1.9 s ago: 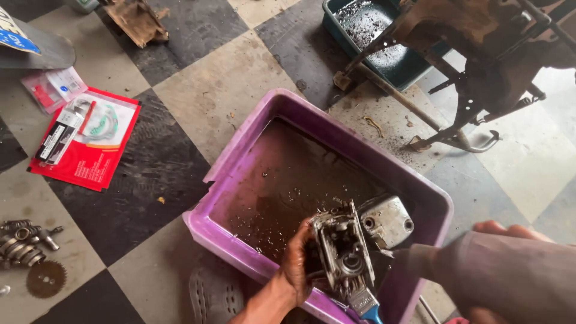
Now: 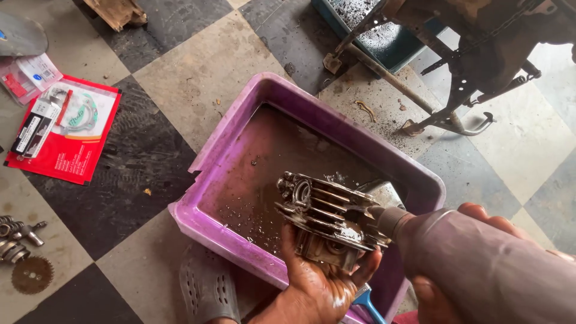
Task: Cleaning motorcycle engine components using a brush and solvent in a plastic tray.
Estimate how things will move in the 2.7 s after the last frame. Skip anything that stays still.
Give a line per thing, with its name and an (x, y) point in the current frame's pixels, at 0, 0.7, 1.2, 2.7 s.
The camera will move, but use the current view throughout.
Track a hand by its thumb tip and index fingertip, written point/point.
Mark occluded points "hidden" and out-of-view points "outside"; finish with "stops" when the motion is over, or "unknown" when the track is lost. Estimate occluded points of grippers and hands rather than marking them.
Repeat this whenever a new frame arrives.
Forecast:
metal engine cylinder head: (329, 219) (310, 212) (325, 228) (352, 232)
plastic squeeze bottle with nozzle: hidden (510, 293) (474, 316) hidden
left hand: (280, 219)/(345, 215) (302, 209)/(354, 214) (312, 260)/(385, 259) (337, 239)/(299, 166)

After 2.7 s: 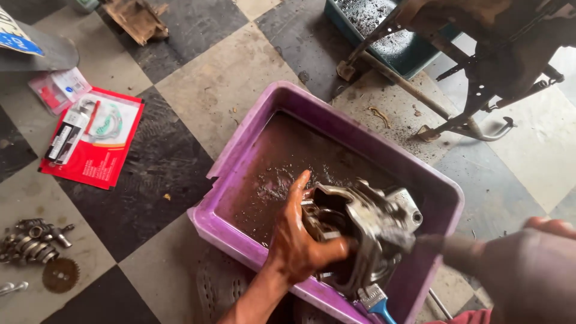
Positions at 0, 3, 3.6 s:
metal engine cylinder head: (357, 234) (345, 220) (356, 237)
left hand: (342, 240)/(307, 169) (329, 224)/(323, 213) (323, 237)/(342, 229)

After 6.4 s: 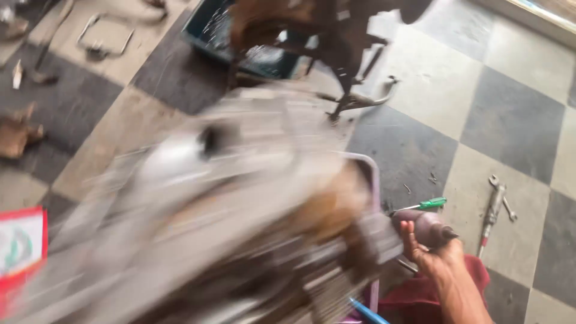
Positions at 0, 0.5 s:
right hand: (439, 222)/(418, 219) (464, 253)/(441, 254)

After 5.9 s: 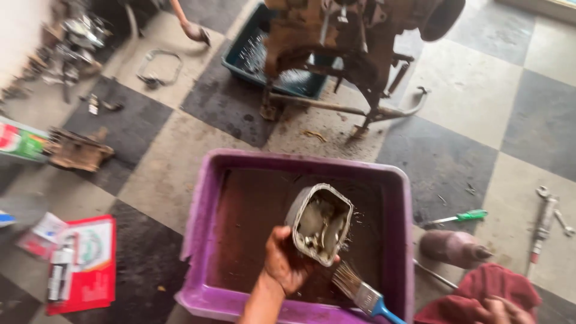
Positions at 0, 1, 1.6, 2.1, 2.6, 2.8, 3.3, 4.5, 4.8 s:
small metal valve cover: (320, 223) (298, 237) (296, 240) (305, 239) (304, 229) (304, 224) (309, 227) (304, 231) (300, 242)
blue-handled paintbrush: (372, 302) (370, 302) (342, 274) (321, 247) (341, 255) (345, 247) (321, 252) (318, 277) (322, 286)
red cloth rag: (486, 297) (465, 305) stops
left hand: (291, 230)/(322, 216) (270, 241)/(295, 233) (265, 231)/(288, 238) (302, 232)/(283, 217) (315, 260)/(299, 213) (306, 250)/(304, 206) (311, 244)/(311, 209) (310, 253)/(301, 208) (319, 255)/(282, 217)
right hand: (501, 303)/(496, 307) outside/(425, 308) (353, 282)/(346, 261) (326, 241)/(327, 229) (351, 247)/(349, 230) (351, 247)/(347, 230) (343, 245)/(340, 230) (345, 278)/(337, 254) (350, 283)/(339, 260)

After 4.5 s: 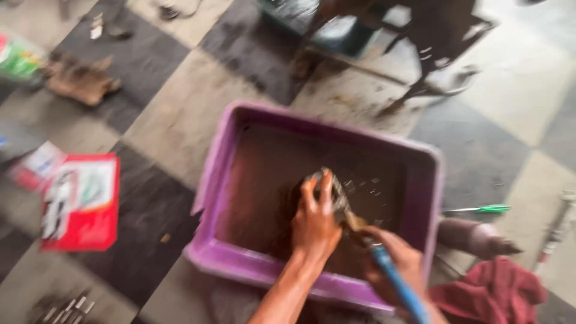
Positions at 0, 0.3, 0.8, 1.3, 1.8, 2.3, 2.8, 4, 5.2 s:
small metal valve cover: (326, 193) (319, 204) (318, 205) (310, 212) (308, 210) (312, 215) (316, 235) (313, 241) (316, 241)
blue-handled paintbrush: (378, 252) (373, 259) (399, 251) (376, 243) (392, 261) (382, 244) (372, 235) (348, 227) (372, 250)
left hand: (327, 217)/(327, 168) (338, 219)/(303, 175) (338, 228)/(295, 187) (331, 224)/(293, 193) (316, 221)/(282, 187) (309, 245)/(289, 194) (296, 254)/(302, 207) (294, 243)/(299, 216) (285, 252)/(297, 214)
right hand: (365, 247)/(363, 223) (369, 252)/(363, 229) (377, 246)/(377, 218) (362, 249)/(364, 221) (394, 256)/(381, 231) (379, 238)/(384, 216) (350, 226)/(350, 209) (339, 222)/(333, 205) (356, 248)/(354, 232)

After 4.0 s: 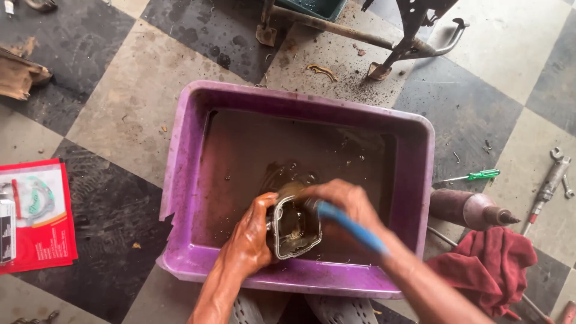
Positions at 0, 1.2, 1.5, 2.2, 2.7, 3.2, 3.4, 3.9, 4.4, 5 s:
small metal valve cover: (295, 226) (298, 227) (298, 227) (296, 223) (298, 224) (299, 221) (299, 222) (303, 218) stops
blue-handled paintbrush: (330, 212) (357, 229) (350, 243) (364, 234) (351, 249) (352, 275) (346, 265) (361, 263) (331, 267) (368, 195)
left hand: (275, 230)/(277, 202) (266, 241)/(275, 201) (270, 242)/(274, 201) (282, 242)/(272, 201) (278, 239)/(273, 200) (284, 237)/(273, 199) (290, 237)/(274, 199) (285, 237)/(276, 198) (287, 239)/(279, 200) (289, 244)/(282, 192)
right hand: (320, 207)/(312, 190) (341, 228)/(337, 211) (335, 243)/(336, 223) (345, 232)/(345, 221) (335, 254)/(322, 236) (335, 268)/(323, 246) (336, 264)/(320, 242) (346, 256)/(334, 237) (331, 258)/(326, 245) (370, 186)/(374, 168)

